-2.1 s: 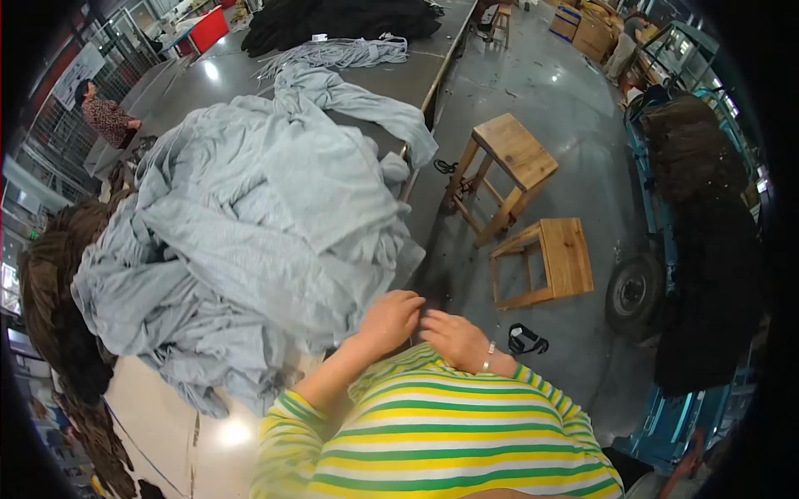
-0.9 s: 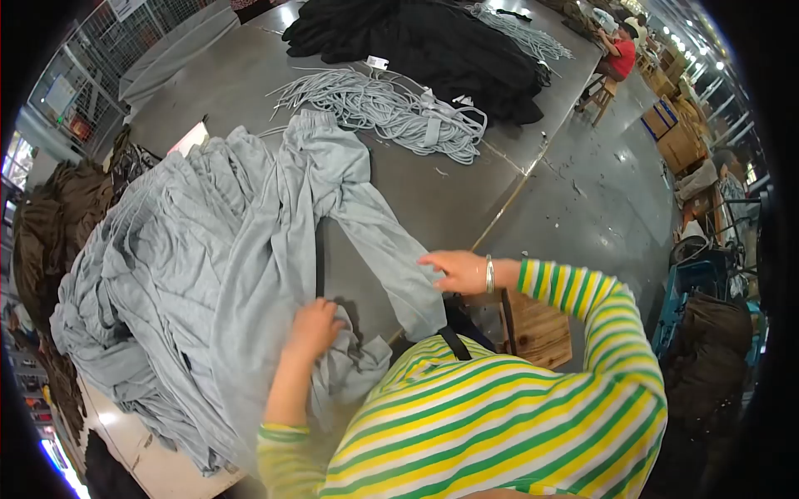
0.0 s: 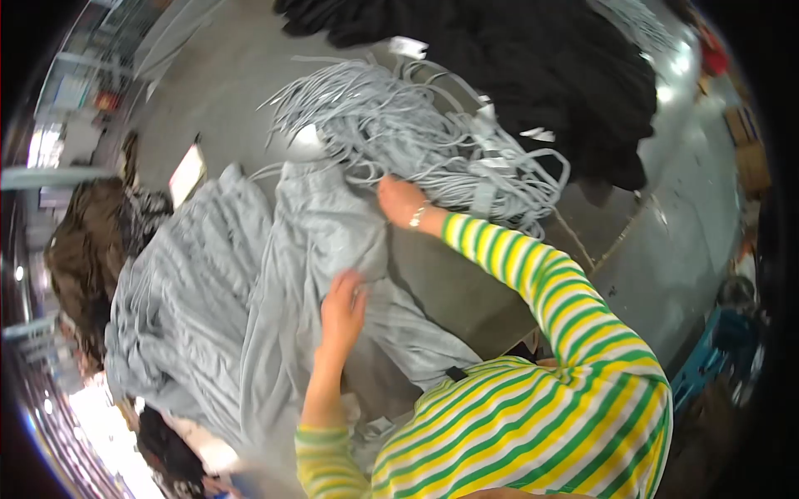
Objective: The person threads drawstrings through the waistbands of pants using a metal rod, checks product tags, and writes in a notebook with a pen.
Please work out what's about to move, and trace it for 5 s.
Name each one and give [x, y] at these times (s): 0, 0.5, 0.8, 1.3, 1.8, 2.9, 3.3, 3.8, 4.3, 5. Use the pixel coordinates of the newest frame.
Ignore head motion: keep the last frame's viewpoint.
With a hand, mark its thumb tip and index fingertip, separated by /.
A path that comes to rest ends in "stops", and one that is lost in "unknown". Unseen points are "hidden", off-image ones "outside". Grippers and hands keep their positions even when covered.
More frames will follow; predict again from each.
light grey sweatpants: [320, 259] [345, 262] [339, 257] [347, 301] [357, 316] [307, 378] [358, 407] [352, 422] [356, 418] [363, 412]
metal threading rod: hidden [361, 172] [399, 185] [385, 198] [332, 251] hidden hidden [258, 378] [252, 419] [303, 419]
left hand: [363, 291]/[361, 279] [330, 205]/[315, 185] [331, 251]/[318, 244] [375, 382]/[365, 380] [388, 373]/[374, 369] [351, 436]/[345, 435] [355, 439]/[343, 422] [354, 487]/[349, 453] [343, 450]/[331, 410] [349, 444]/[338, 421]
right hand: [383, 191]/[387, 192] [385, 191]/[382, 190] [423, 203]/[420, 205] [404, 226]/[402, 219] [368, 278]/[359, 254] [313, 422]/[305, 411] [346, 452]/[342, 437] [291, 402]/[295, 385] [294, 442]/[297, 425] [341, 420]/[338, 414]

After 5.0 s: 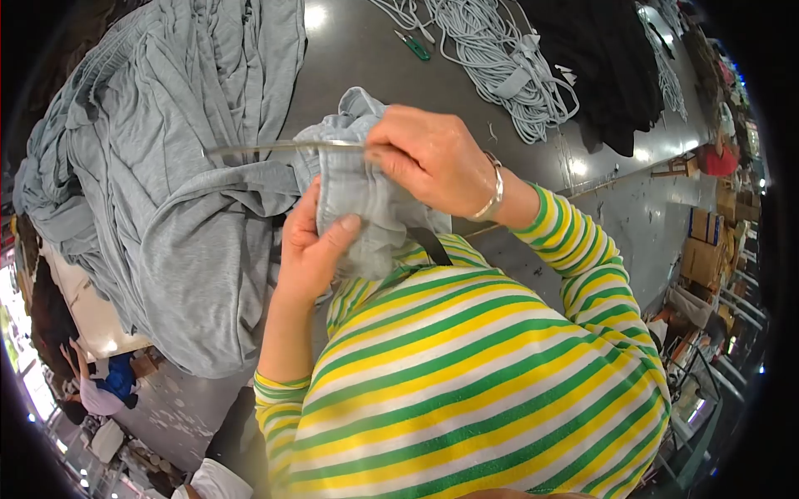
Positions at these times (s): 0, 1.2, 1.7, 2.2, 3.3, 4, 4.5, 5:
light grey sweatpants: [362, 200] [362, 156] stops
metal threading rod: [306, 145] [453, 46] [570, 53] hidden hidden [362, 43] [437, 39] [354, 137]
grey fabric tie strip with tags: [524, 72] [524, 72] [540, 65] [568, 63] [547, 1] [526, 25] [422, 45] [402, 52]
left hand: [352, 219]/[347, 179] [288, 209]/[280, 195] [395, 171]/[405, 163] [434, 187]/[444, 179] [418, 212]/[424, 199] [371, 81]/[367, 58] [93, 97]/[114, 75] [382, 43]/[392, 43]
right hand: [372, 158]/[376, 141] [474, 66]/[477, 67] [569, 77]/[570, 81] [630, 28]/[635, 28] outside [377, 48]/[373, 54] [461, 57]/[459, 59] [407, 103]/[398, 97]

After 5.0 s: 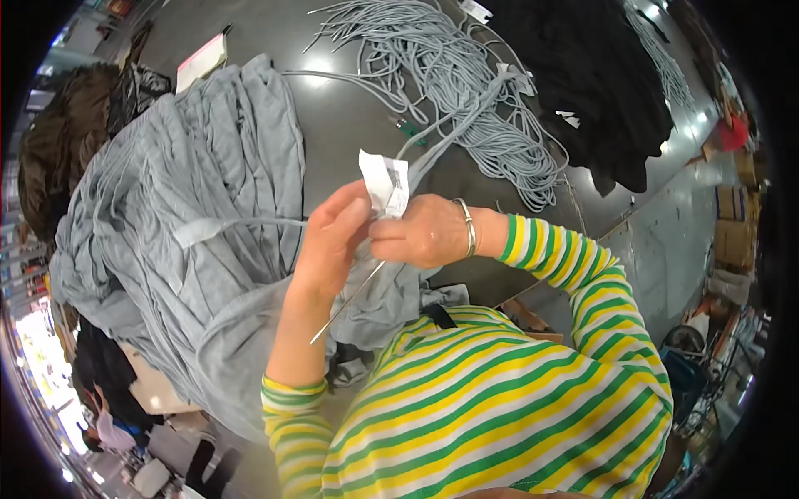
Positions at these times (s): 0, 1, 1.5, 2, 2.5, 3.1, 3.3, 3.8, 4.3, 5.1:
metal threading rod: [356, 293] [383, 234] [398, 255] [367, 209] [476, 68] [471, 27] [451, 35] hidden hidden hidden
grey fabric tie strip with tags: [387, 187] [363, 258] [370, 264] [380, 275] [213, 212] [297, 255] [314, 248] [308, 255] [326, 237] outside
bundle of grey drawstrings: [456, 85] [456, 85] [456, 85] [456, 85] [465, 78] [505, 57] [506, 44] [498, 39] stops
left hand: [362, 199]/[375, 186] [325, 264]/[335, 257] [332, 280]/[343, 276] [354, 294]/[360, 292] [192, 211]/[196, 211] [291, 226]/[288, 223] [317, 212]/[312, 208] [313, 215]/[307, 215] [329, 182]/[327, 181] [112, 117]/[118, 96]
right hand: [399, 246]/[389, 245] [402, 310]/[398, 305] [407, 332]/[397, 322] [407, 277]/[392, 275] [492, 100]/[494, 103] [494, 42]/[490, 42] [474, 55]/[467, 50] [415, 59]/[411, 52] [387, 60]/[375, 53] outside

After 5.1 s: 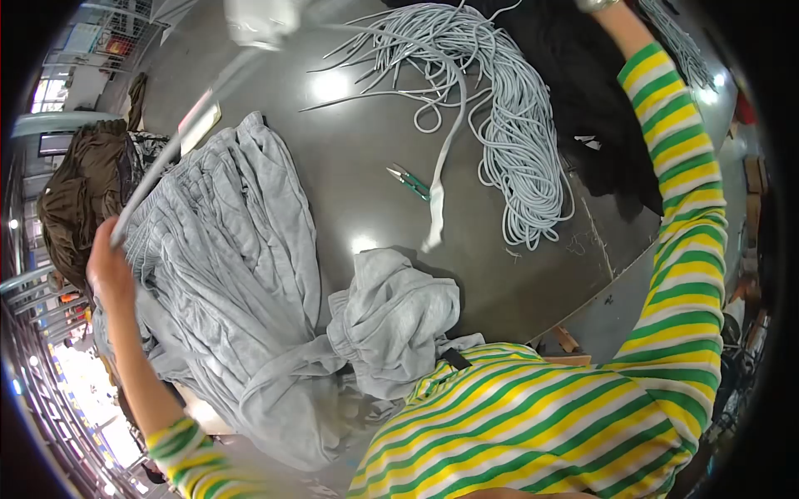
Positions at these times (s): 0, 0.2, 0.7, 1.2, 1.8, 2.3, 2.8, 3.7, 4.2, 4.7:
metal threading rod: hidden hidden [443, 204] [501, 238] [478, 149] [422, 113] [418, 243] [653, 317] [600, 172] hidden
grey fabric tie strip with tags: [265, 27] [359, 113] [336, 126] stops
bundle of grey drawstrings: [502, 81] [502, 81] [502, 81] [502, 81] [502, 81] [502, 81] [502, 81] [502, 81] [502, 81] [463, 50]
single grey drawstring: hidden hidden hidden hidden hidden [427, 109] [454, 201] [479, 315] [543, 447] [386, 419]
green thread snips: [411, 182] [411, 182] [461, 201] [517, 234] [521, 239] stops
left hand: [116, 239]/[114, 219] [218, 208]/[223, 189] [268, 224]/[273, 201] [293, 232]/[290, 202] [423, 291]/[428, 271] [473, 324]/[480, 308] [412, 264]/[456, 253] [178, 300]/[186, 302] outside [380, 429]/[358, 399]
right hand: outside [473, 94]/[461, 91] [473, 216]/[466, 196] [525, 249]/[524, 233] [502, 162]/[507, 164] [451, 127]/[441, 119] [461, 258]/[454, 264] [644, 333]/[646, 332] [623, 211]/[613, 207] [403, 52]/[396, 54]

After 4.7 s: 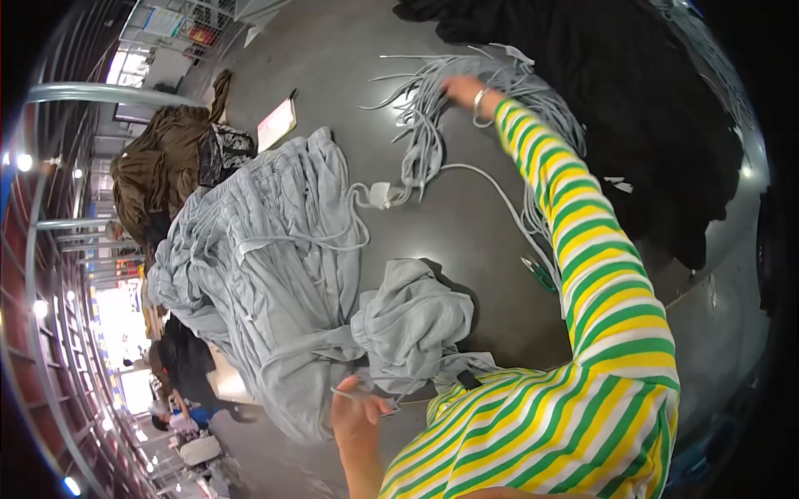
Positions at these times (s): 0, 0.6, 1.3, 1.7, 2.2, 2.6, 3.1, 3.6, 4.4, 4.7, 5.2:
metal threading rod: hidden hidden [389, 346] [406, 390] [414, 394] [376, 422] [372, 423] [382, 413] [481, 339] [479, 343] [453, 365]
bundle of grey drawstrings: [506, 87] [521, 83] [503, 142] stops
single grey drawstring: [368, 397] [410, 345] [439, 382] [352, 402] [320, 401] [337, 407] [338, 413] [336, 414] [454, 367] [460, 368] [438, 385]
left hand: [360, 402]/[352, 374] [416, 350]/[403, 316] [399, 362]/[406, 329] [310, 384]/[319, 385] [327, 405]/[334, 404] [333, 410]/[340, 405] [337, 414]/[342, 407] [322, 412]/[327, 410] [434, 372]/[433, 364] [451, 371]/[445, 364] [434, 363]/[434, 363]
right hand: [450, 88]/[446, 89] [452, 80]/[442, 75] [412, 358]/[416, 353] [428, 410]/[433, 407] [408, 403]/[405, 403] [375, 427]/[369, 416] [373, 428]/[366, 416] [377, 414]/[373, 406] [473, 338]/[463, 340] [474, 339]/[462, 340] [442, 365]/[429, 364]

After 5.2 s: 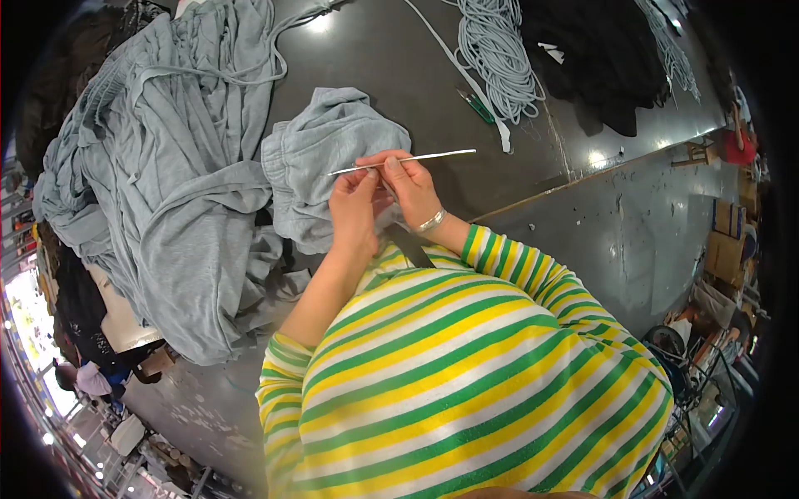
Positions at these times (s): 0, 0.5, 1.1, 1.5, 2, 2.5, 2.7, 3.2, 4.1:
light grey sweatpants: [318, 162] [318, 162] [318, 162] [318, 162] [318, 162] [318, 162] [318, 162] [318, 162] [333, 209]
metal threading rod: [403, 160] [186, 162] [252, 113] [274, 113] [283, 115] [312, 101] [322, 118] [316, 40] [240, 213]
single grey drawstring: [381, 200] [348, 198] [284, 196] [280, 199] [276, 207] [282, 211] [322, 208] [356, 175] [410, 212]
left hand: [373, 171]/[372, 174] [156, 144]/[153, 123] [235, 175]/[236, 165] [226, 176]/[226, 166] [219, 182]/[219, 164] [275, 213]/[281, 196] [308, 211]/[324, 201] [281, 219]/[286, 213] [307, 228]/[302, 227]
right hand: [389, 158]/[369, 164] [142, 184]/[127, 173] [241, 124]/[227, 124] [279, 107]/[254, 112] [278, 111]/[262, 120] [310, 83]/[299, 110] [312, 116]/[303, 140] [326, 69]/[328, 94] [258, 213]/[264, 210]

